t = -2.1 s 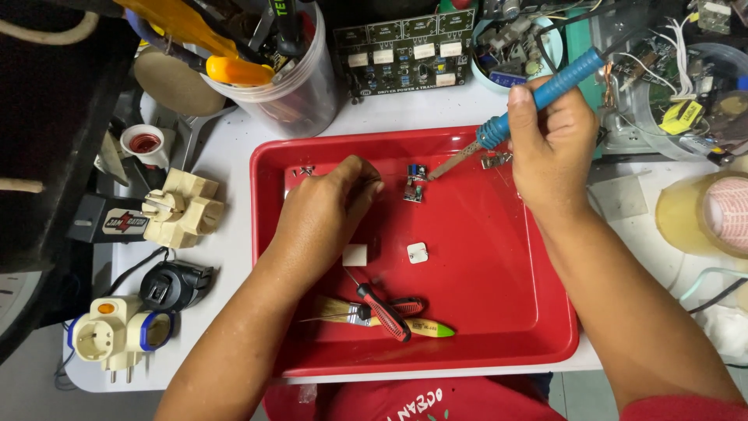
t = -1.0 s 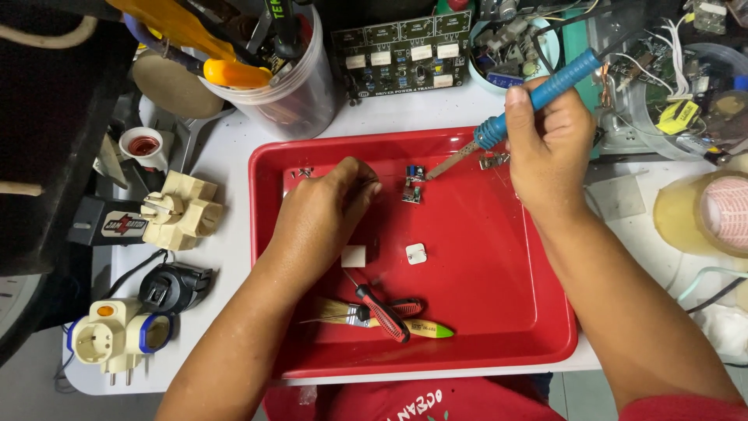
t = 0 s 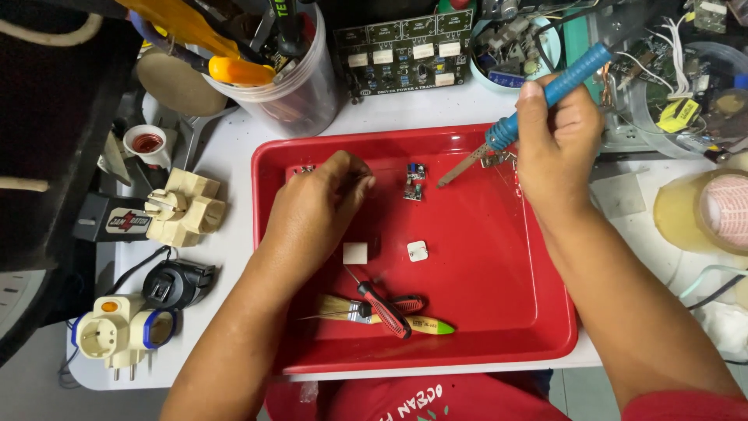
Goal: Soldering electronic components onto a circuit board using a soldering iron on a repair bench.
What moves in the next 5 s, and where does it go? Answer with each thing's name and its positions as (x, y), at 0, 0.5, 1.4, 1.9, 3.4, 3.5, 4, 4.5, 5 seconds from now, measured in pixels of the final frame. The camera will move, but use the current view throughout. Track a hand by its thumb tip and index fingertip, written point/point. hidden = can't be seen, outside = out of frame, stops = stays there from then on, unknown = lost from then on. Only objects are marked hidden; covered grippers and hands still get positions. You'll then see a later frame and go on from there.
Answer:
blue-handled soldering iron: (526, 115) (627, 114) (609, 201) (614, 187) (596, 185) (623, 198) (679, 242) outside outside
thin looped solder wire: (382, 174) (333, 204) (306, 223) (322, 230) (315, 232) stops
left hand: (366, 185)/(363, 183) (326, 219)/(315, 217) (291, 244)/(289, 233) (305, 248)/(302, 241) (318, 284)/(324, 275) (325, 292)/(330, 284) (407, 354)/(408, 350) (607, 365)/(634, 347) outside
right hand: (530, 86)/(526, 104) (727, 92)/(668, 98) (689, 228)/(658, 210) (715, 219)/(668, 199) (667, 247)/(635, 236) (695, 264)/(660, 254) outside/(737, 293) outside outside

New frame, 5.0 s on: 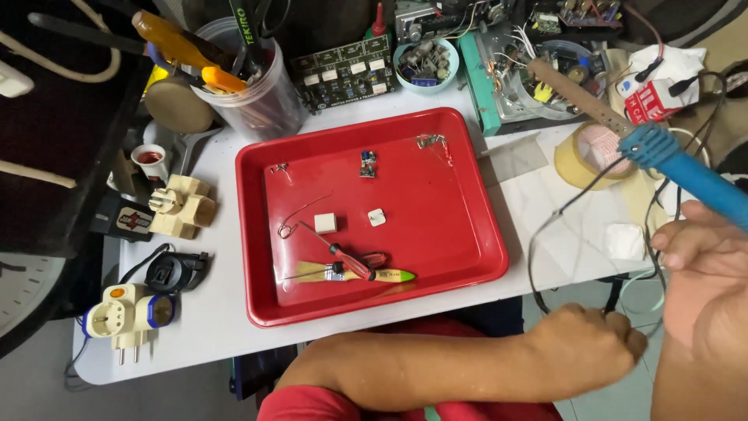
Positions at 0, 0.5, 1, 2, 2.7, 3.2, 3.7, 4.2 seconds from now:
blue-handled soldering iron: (649, 145) (610, 174) (579, 187) (577, 183) (578, 181) (569, 192) (558, 201) (547, 204)
left hand: (615, 342)/(617, 344) outside/(625, 408) (560, 390)/(544, 370) (533, 359)/(538, 333) (501, 161)/(502, 162) (490, 166)/(494, 163) (500, 158)/(504, 146) (459, 221)/(440, 227)
right hand: outside/(704, 228) (710, 252)/(704, 224) (613, 249)/(618, 228) (608, 243)/(609, 223) (610, 241)/(622, 235) (598, 263)/(598, 255) (570, 283)/(598, 286) (553, 366)/(585, 375)

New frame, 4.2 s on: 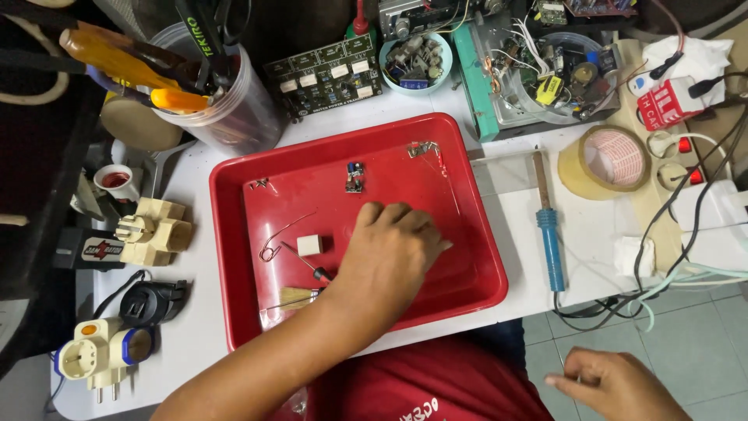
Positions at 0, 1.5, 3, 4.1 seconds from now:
left hand: (446, 242)/(426, 248) (303, 221)/(306, 214) (295, 229)/(299, 221) (301, 221)/(305, 215)
right hand: (549, 382)/(583, 393) outside (497, 71)/(489, 66) (417, 84)/(420, 81)

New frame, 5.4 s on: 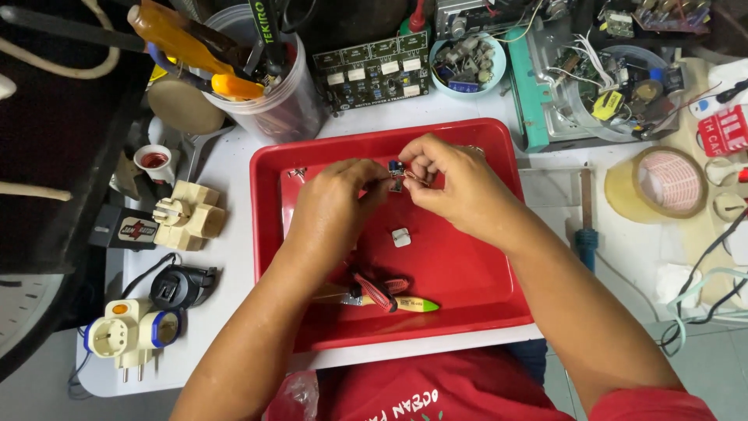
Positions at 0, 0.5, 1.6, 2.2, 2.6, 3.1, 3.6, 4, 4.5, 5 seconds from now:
short thin orange-and-white wire: (409, 177) (420, 182) (407, 174) (407, 171) (409, 174) (415, 170) (419, 165) (419, 166) (423, 163) (424, 162)
left hand: (389, 186)/(387, 177) (395, 186)/(387, 187) (390, 195)/(387, 184) (388, 191)/(389, 181) (390, 191)/(388, 181) (380, 178)/(380, 171) (359, 173)/(355, 165) (338, 165)/(334, 155) (286, 143)/(281, 137) (274, 144)/(280, 139)
right hand: (411, 186)/(405, 163) (433, 192)/(424, 181) (419, 181)/(409, 173) (423, 176)/(413, 168) (424, 182)/(414, 166) (428, 178)/(423, 170) (437, 180)/(435, 167) (438, 178)/(436, 168) (438, 175)/(437, 164) (436, 173)/(435, 162)

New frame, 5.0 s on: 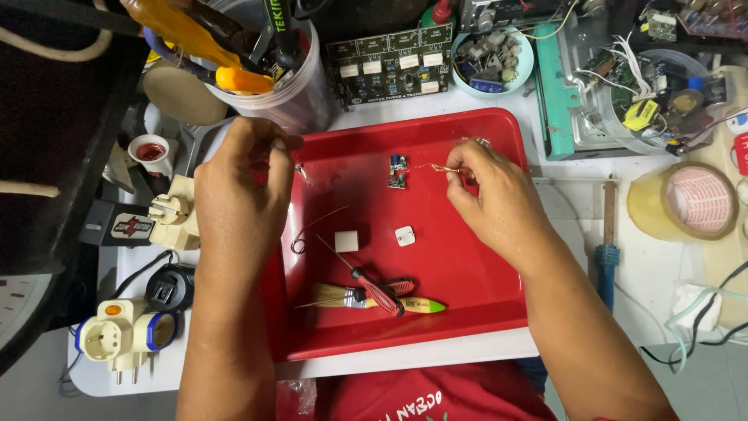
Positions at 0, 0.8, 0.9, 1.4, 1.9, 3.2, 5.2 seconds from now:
short thin orange-and-white wire: (438, 167) (414, 160) (405, 177) (363, 180) (362, 194) (370, 213) (363, 208)
left hand: (279, 146)/(287, 142) (412, 195)/(407, 177) (427, 186)/(423, 172) (374, 193)/(387, 191) (365, 207)/(373, 202) (371, 222)/(384, 212) (365, 218)/(368, 210)
right hand: (450, 179)/(449, 168) (425, 195)/(427, 184) (415, 211)/(421, 197) (526, 184)/(530, 171) (689, 119)/(684, 115) (509, 204)/(508, 191) outside

